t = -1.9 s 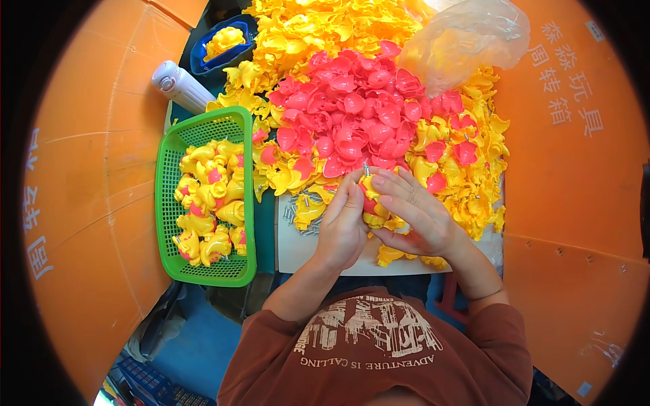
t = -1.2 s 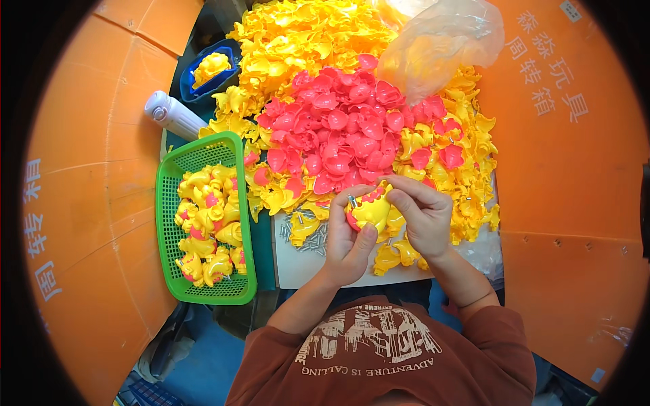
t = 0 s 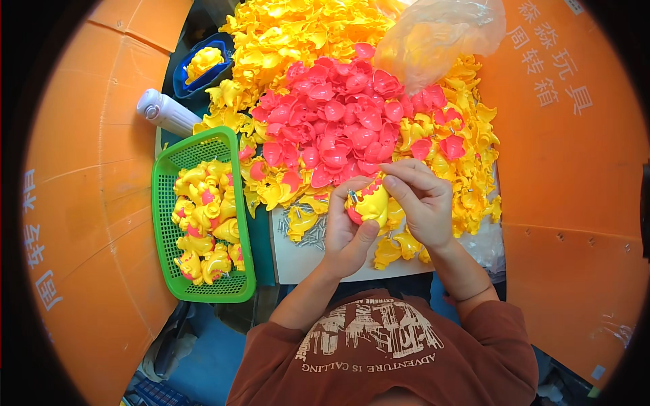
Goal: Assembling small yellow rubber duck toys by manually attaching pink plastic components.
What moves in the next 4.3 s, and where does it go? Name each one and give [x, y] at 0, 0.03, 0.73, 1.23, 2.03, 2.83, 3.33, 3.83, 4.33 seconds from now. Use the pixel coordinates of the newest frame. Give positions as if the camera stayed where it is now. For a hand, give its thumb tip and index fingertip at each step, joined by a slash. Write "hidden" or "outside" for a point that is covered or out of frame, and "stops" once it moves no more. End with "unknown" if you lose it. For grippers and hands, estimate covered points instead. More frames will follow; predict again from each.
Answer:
left hand: [371, 221]/[360, 183] [371, 222]/[360, 183] [343, 207]/[360, 177] [343, 211]/[356, 180] [385, 224]/[363, 182] [370, 230]/[363, 186] [370, 236]/[360, 189] [369, 228]/[358, 193] [380, 220]/[359, 190]
right hand: [388, 185]/[382, 170] [388, 185]/[382, 170] [370, 233]/[379, 173] unknown

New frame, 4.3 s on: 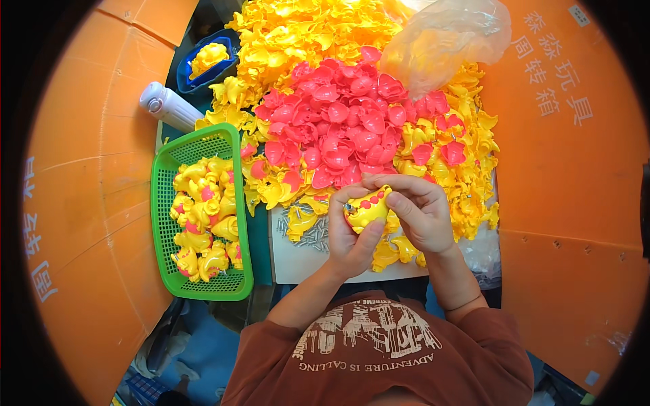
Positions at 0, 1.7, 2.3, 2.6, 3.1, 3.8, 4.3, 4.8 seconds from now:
yellow and pink toy with metal pin: [368, 210] [370, 203] [374, 205] [376, 194] [378, 190] [375, 193] [375, 193] [367, 195]
left hand: [380, 223]/[361, 192] [358, 215]/[361, 184] [377, 213]/[369, 183] [381, 207]/[368, 174] [373, 207]/[369, 174] [374, 211]/[364, 177] [371, 213]/[363, 180] [376, 212]/[361, 179]
right hand: [390, 196]/[377, 180] [384, 212]/[388, 179] [393, 180]/[385, 179] [396, 171]/[385, 160] [385, 219]/[384, 162] [384, 218]/[377, 162] [384, 219]/[375, 162] [382, 218]/[375, 171]

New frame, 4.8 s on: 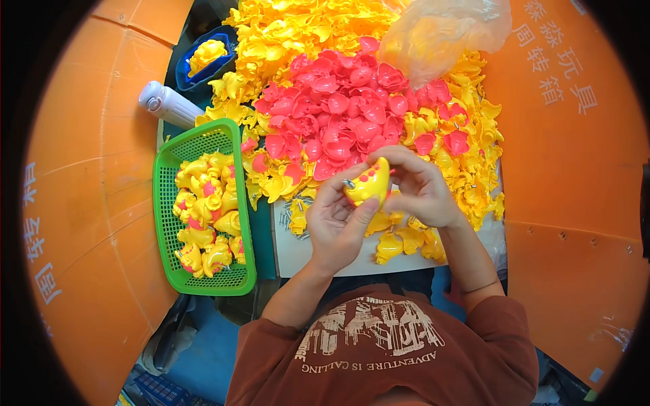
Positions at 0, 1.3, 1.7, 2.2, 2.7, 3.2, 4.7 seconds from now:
yellow and pink toy with metal pin: [370, 186] [364, 158] [354, 206] [206, 203] hidden hidden hidden
yellow toy body with metal pin: hidden hidden hidden hidden [394, 246] [388, 248] [358, 207]
left hand: [379, 203]/[363, 169] [334, 154]/[345, 147] [349, 215]/[345, 194] [204, 214]/[224, 185] [372, 199]/[371, 187] [378, 246]/[369, 242] [349, 203]/[348, 186]
right hand: [385, 209]/[377, 160] [375, 168]/[363, 171] [373, 187]/[365, 197] [408, 171]/[418, 160] [424, 181]/[422, 171] [394, 242]/[397, 234] [371, 191]/[371, 183]

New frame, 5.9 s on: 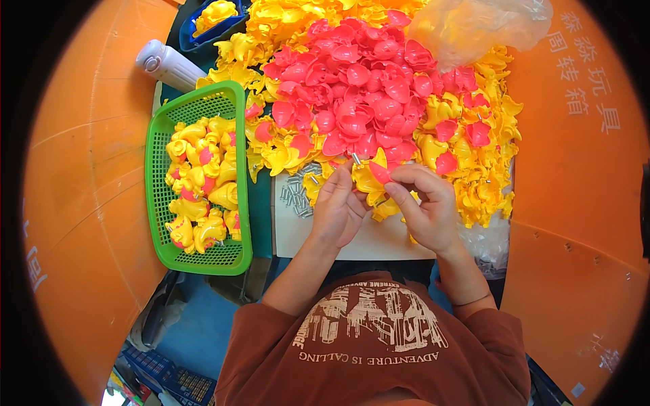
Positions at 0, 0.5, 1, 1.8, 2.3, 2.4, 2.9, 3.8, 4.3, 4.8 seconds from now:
yellow toy body with metal pin: [370, 179] [376, 168] [382, 176] [297, 181] [345, 194] [356, 195] [369, 199] [370, 200] [337, 205] [315, 212]
pink plastic belly shell: [380, 173] [371, 179] [372, 187] [285, 188] [332, 194] [345, 196] [355, 199] [355, 204] [325, 209] [305, 219]
small pink ridge strip: hidden hidden hidden hidden [350, 173] [358, 171] [370, 180] [372, 181] [338, 188] [317, 200]
left hand: [341, 167]/[362, 154] [343, 167]/[363, 149] [350, 169]/[371, 156] [270, 182]/[288, 166] [318, 181]/[340, 165] [331, 183]/[349, 166] [339, 186]/[359, 168] [343, 190]/[358, 174] [311, 199]/[334, 187] [292, 208]/[312, 196]
right hand: [389, 194]/[389, 185] [383, 190]/[382, 185] [383, 200]/[386, 192] [344, 171]/[346, 169] [369, 185]/[367, 173] [376, 188]/[372, 175] [386, 195]/[383, 181] [383, 191]/[385, 185] [340, 176]/[339, 160] [318, 131]/[317, 124]

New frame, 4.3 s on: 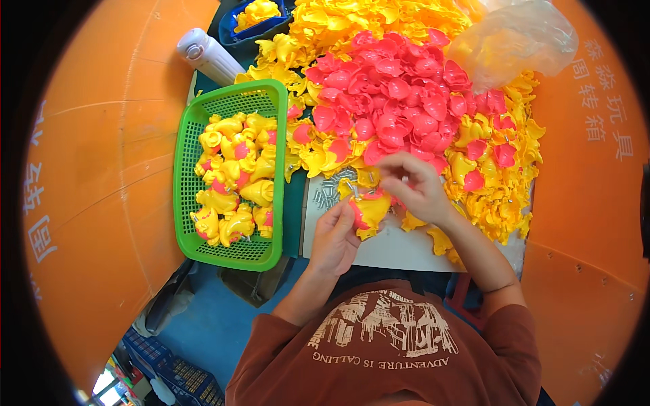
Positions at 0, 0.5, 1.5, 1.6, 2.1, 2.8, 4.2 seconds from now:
yellow toy body with metal pin: [371, 212] [348, 217] [409, 191] [415, 199] [413, 199] [425, 204] [407, 170]
pink plastic belly shell: [357, 215] [335, 223] [400, 189] [403, 200] [402, 196] hidden hidden
small pink ridge strip: [372, 196] [349, 205] hidden hidden hidden [431, 190] hidden
yellow plastic half shell: hidden [345, 150] [428, 193] [425, 199] [419, 200] hidden hidden
left hand: [345, 204]/[366, 195] [325, 212]/[344, 201] [391, 176]/[408, 159] [395, 179]/[410, 162] [396, 189]/[400, 165] [426, 227]/[412, 170] [388, 166]/[391, 162]
right hand: [375, 184]/[375, 169] [355, 139]/[355, 132] [428, 219]/[444, 173] [425, 224]/[434, 181] [423, 226]/[432, 185] [443, 207]/[436, 175] [408, 198]/[418, 158]

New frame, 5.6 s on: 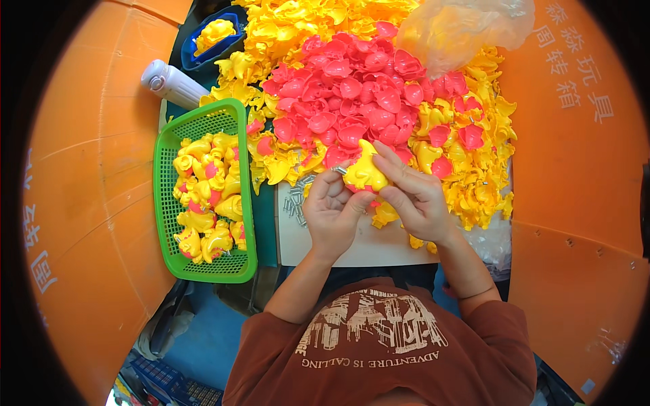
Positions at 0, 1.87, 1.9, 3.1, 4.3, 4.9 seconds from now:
yellow toy body with metal pin: [365, 171] [376, 189] [376, 188] [363, 182] [192, 189] hidden
small pink ridge strip: hidden [377, 181] [377, 181] [362, 166] hidden hidden
yellow plastic half shell: hidden hidden hidden hidden [390, 211] [376, 204]
left hand: [368, 194]/[347, 165] [380, 214]/[363, 179] [380, 212]/[363, 178] [357, 191]/[348, 163] [184, 204]/[205, 173] [364, 203]/[368, 191]
right hand: [383, 195]/[376, 158] [392, 179]/[376, 163] [391, 178]/[376, 162] [364, 208]/[365, 154] [389, 212]/[397, 197] [380, 234]/[386, 222]

